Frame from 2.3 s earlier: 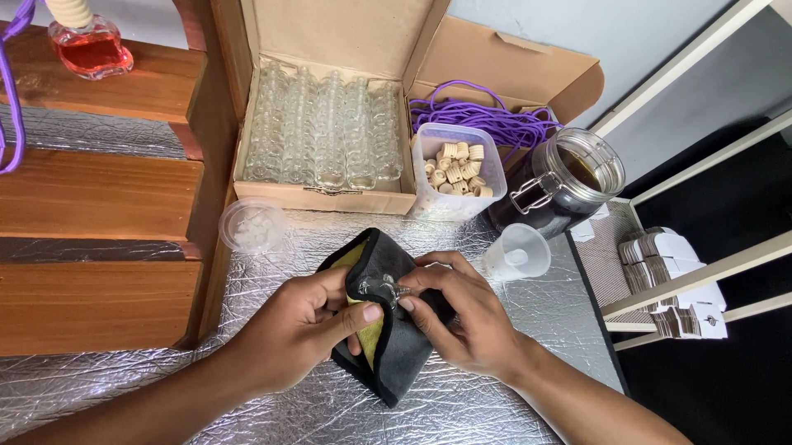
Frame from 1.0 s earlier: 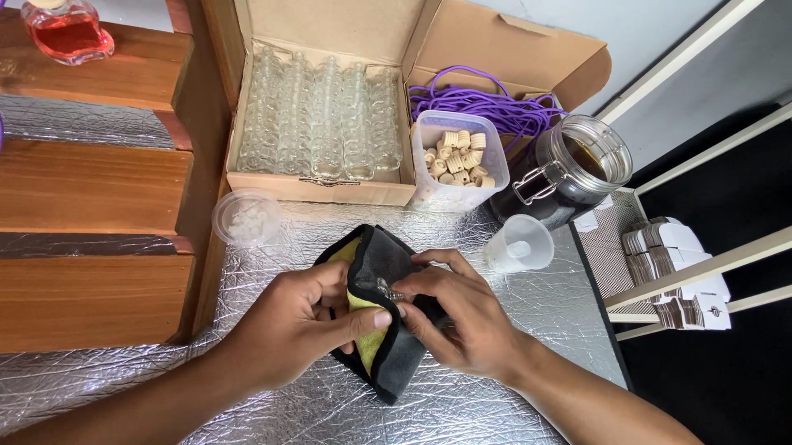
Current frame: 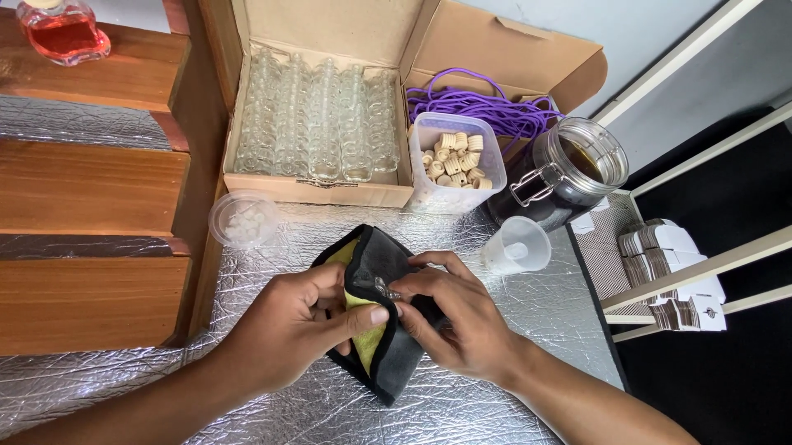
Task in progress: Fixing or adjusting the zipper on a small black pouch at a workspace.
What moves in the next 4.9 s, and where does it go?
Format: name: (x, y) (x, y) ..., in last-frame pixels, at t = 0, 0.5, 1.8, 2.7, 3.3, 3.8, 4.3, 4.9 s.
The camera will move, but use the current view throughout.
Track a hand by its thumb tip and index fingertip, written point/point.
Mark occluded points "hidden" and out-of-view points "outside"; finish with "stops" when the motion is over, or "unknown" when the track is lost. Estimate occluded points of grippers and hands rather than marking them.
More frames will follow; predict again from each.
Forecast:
left hand: (378, 322)/(382, 311) (371, 306)/(382, 302) (356, 299)/(379, 265) (378, 321)/(389, 290) (364, 300)/(382, 274) (366, 301)/(379, 283) stops
right hand: (396, 312)/(396, 292) (398, 305)/(400, 287) (398, 311)/(400, 292) (392, 313)/(397, 298) (410, 297)/(405, 280) (412, 293)/(412, 287) (411, 302)/(403, 296) (414, 300)/(408, 296)

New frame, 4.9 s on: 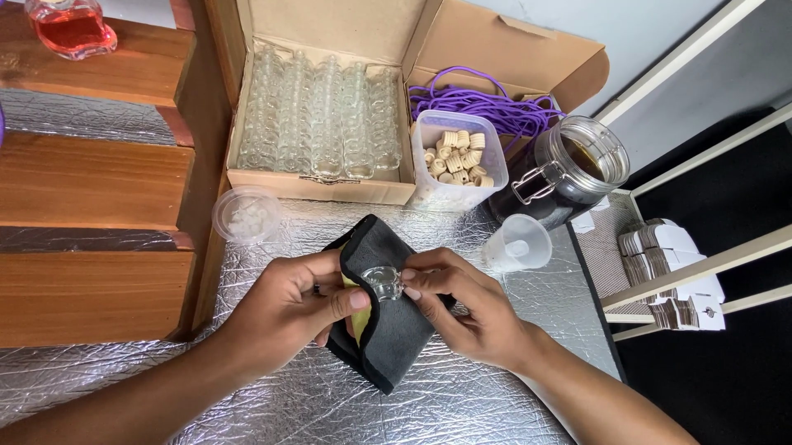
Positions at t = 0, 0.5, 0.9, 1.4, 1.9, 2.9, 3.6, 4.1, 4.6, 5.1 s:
left hand: (367, 300)/(381, 281) (372, 310)/(381, 295) (367, 302)/(381, 282) (373, 311)/(384, 293) (376, 309)/(388, 295) (370, 308)/(385, 295) (372, 311)/(374, 308) (369, 308)/(376, 312) (365, 315)/(380, 306) (373, 309)/(377, 305)
right hand: (416, 297)/(410, 292) (409, 305)/(408, 301) (413, 299)/(409, 297) (413, 304)/(409, 301) (412, 304)/(408, 301) (407, 308)/(400, 298) (407, 311)/(402, 307) (403, 312)/(400, 304) (403, 315)/(398, 309) (404, 309)/(401, 303)

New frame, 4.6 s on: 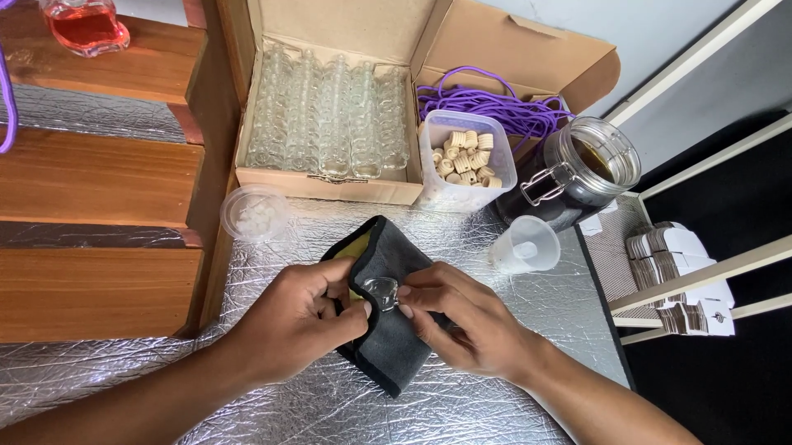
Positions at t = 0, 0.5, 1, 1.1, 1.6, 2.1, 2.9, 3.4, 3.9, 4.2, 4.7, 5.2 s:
left hand: (371, 315)/(387, 306) (380, 309)/(384, 305) (369, 312)/(387, 312) (370, 309)/(386, 312) (380, 305)/(394, 293) (375, 314)/(393, 294) (379, 303)/(396, 290) (374, 296)/(386, 301) (381, 309)/(397, 296) (382, 306)/(393, 307) (380, 303)/(390, 308) (384, 316)/(390, 313)
right hand: (410, 316)/(406, 309) (411, 309)/(409, 304) (406, 316)/(405, 311) (407, 315)/(405, 309) (414, 314)/(408, 305) (411, 311)/(407, 301) (411, 301)/(411, 277) (406, 304)/(409, 281) (400, 316)/(405, 299) (397, 319)/(402, 304) (396, 321)/(402, 303) (401, 315)/(403, 293)

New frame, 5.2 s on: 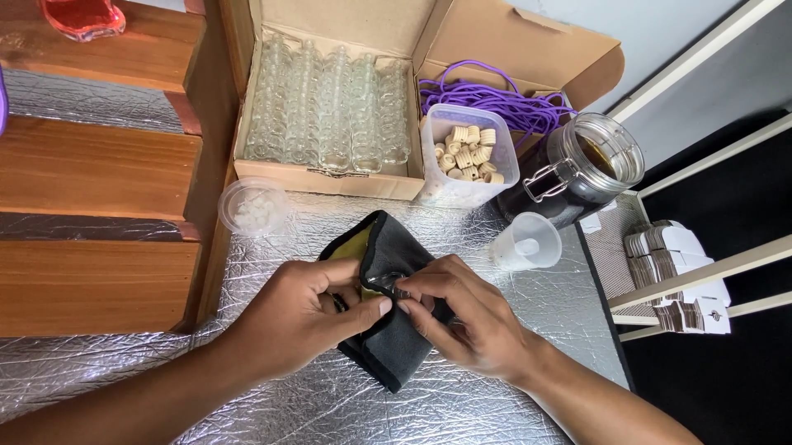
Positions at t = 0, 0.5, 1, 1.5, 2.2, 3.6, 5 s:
small clear glass bottle: (389, 287) (393, 285) (394, 281) (393, 283) (392, 284) (395, 261) (399, 280)
left hand: (385, 312)/(391, 309) (381, 296)/(391, 299) (381, 299)/(393, 292) (379, 298)/(393, 292) (381, 306)/(393, 299) (379, 280)/(390, 262) (373, 272)/(376, 289)
right hand: (402, 311)/(405, 289) (397, 316)/(403, 301) (401, 302)/(405, 278) (399, 311)/(403, 292) (400, 306)/(404, 287) (418, 283)/(410, 264) (401, 298)/(403, 273)

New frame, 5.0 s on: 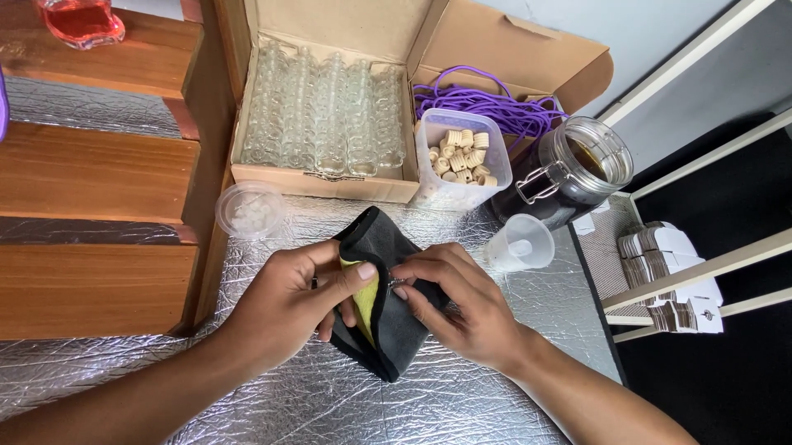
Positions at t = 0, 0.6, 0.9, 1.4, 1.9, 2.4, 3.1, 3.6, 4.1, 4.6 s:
left hand: (369, 274)/(372, 290) (371, 288)/(382, 275) (378, 293)/(373, 290) (373, 291)/(372, 294) (369, 282)/(376, 291) (370, 283)/(384, 268) (377, 312)/(383, 289) (379, 294)/(363, 303) (375, 309)/(386, 295) (377, 294)/(376, 296)

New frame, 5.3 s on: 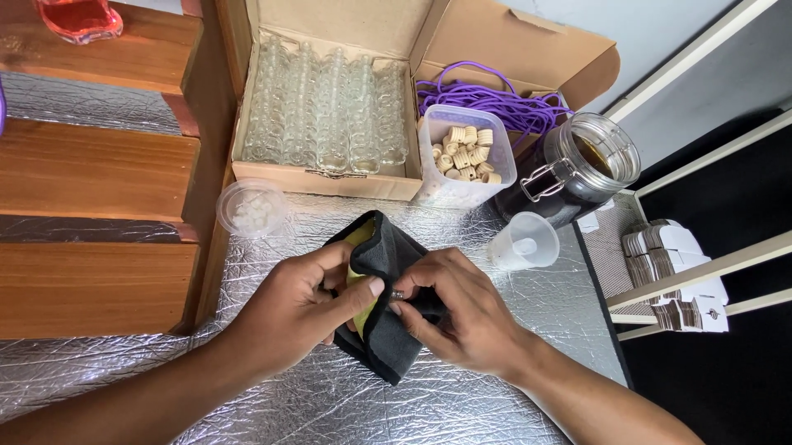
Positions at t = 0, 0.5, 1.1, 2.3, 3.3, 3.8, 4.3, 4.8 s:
left hand: (377, 290)/(382, 285) (383, 312)/(379, 298) (373, 286)/(387, 278) (365, 273)/(387, 268) (383, 306)/(385, 291) (376, 306)/(393, 279) (374, 289)/(391, 266) (365, 279)/(386, 246)

